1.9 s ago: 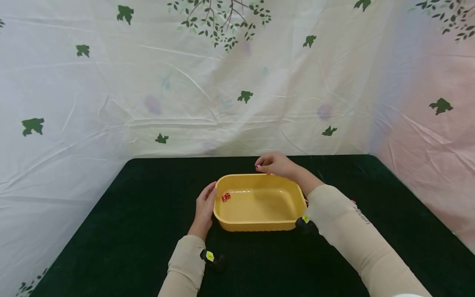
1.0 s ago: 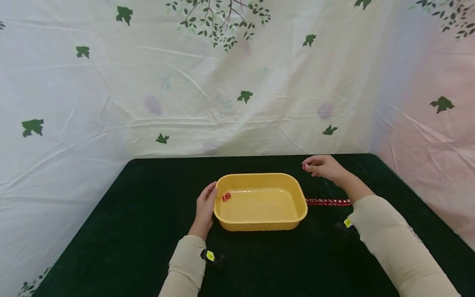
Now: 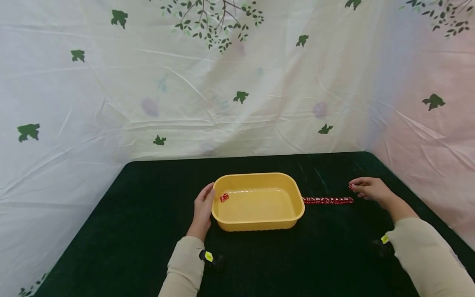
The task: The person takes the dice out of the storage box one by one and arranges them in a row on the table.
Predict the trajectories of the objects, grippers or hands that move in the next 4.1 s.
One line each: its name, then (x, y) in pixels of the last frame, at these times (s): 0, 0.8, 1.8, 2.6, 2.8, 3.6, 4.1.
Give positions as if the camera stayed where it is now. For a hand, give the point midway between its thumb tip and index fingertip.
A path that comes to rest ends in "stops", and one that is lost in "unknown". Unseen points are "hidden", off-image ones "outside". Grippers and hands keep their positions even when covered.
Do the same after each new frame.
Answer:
red die with white pips: (351, 186) (356, 198) stops
right hand: (352, 185) (356, 196) (353, 197) (356, 182) (352, 174) (311, 152) (282, 154)

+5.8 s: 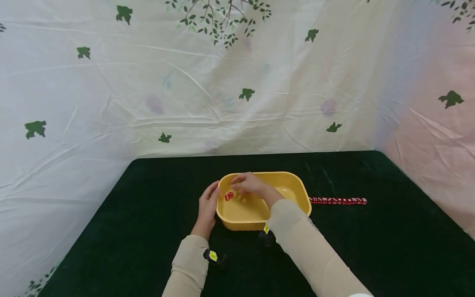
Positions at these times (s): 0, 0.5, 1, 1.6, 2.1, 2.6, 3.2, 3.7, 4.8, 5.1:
red die with white pips: (231, 195) (231, 195) (231, 195) (232, 196) (234, 194) (249, 181) (265, 171) (290, 164) (356, 177) (365, 186)
right hand: (232, 186) (230, 193) (230, 195) (230, 198) (232, 193) (248, 182) (265, 171) (289, 163) (357, 174) (365, 185)

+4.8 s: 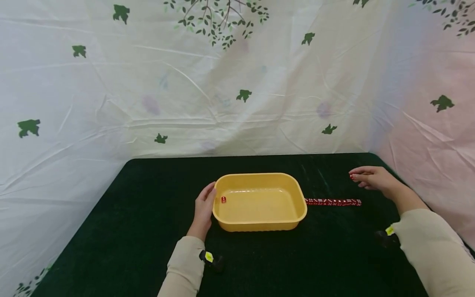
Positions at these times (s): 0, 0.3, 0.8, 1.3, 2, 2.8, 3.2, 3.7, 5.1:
red die with white pips: (352, 176) (360, 185) (363, 199) (363, 198) (361, 195) (362, 199) stops
right hand: (352, 173) (360, 184) (361, 198) (359, 196) (359, 193) (349, 171) (325, 157) (288, 153) (229, 184)

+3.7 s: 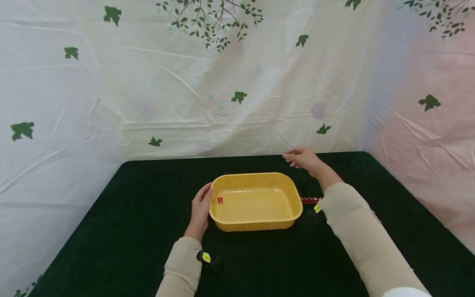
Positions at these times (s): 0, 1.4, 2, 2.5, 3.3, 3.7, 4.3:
right hand: (284, 155) (224, 187) (221, 194) (220, 200) (221, 206) (221, 204) (227, 193)

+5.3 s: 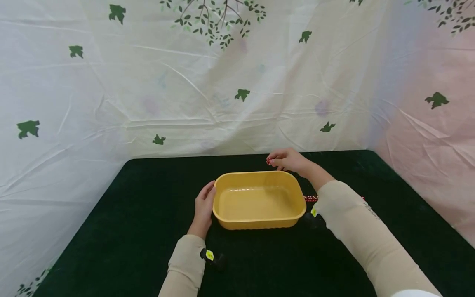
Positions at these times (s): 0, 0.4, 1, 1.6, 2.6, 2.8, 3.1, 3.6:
red die with white pips: (269, 161) (290, 155) (322, 157) (346, 169) (368, 192) (368, 194) (367, 196) (366, 198)
right hand: (269, 161) (290, 155) (323, 156) (348, 167) (369, 191) (369, 193) (368, 195) (366, 195)

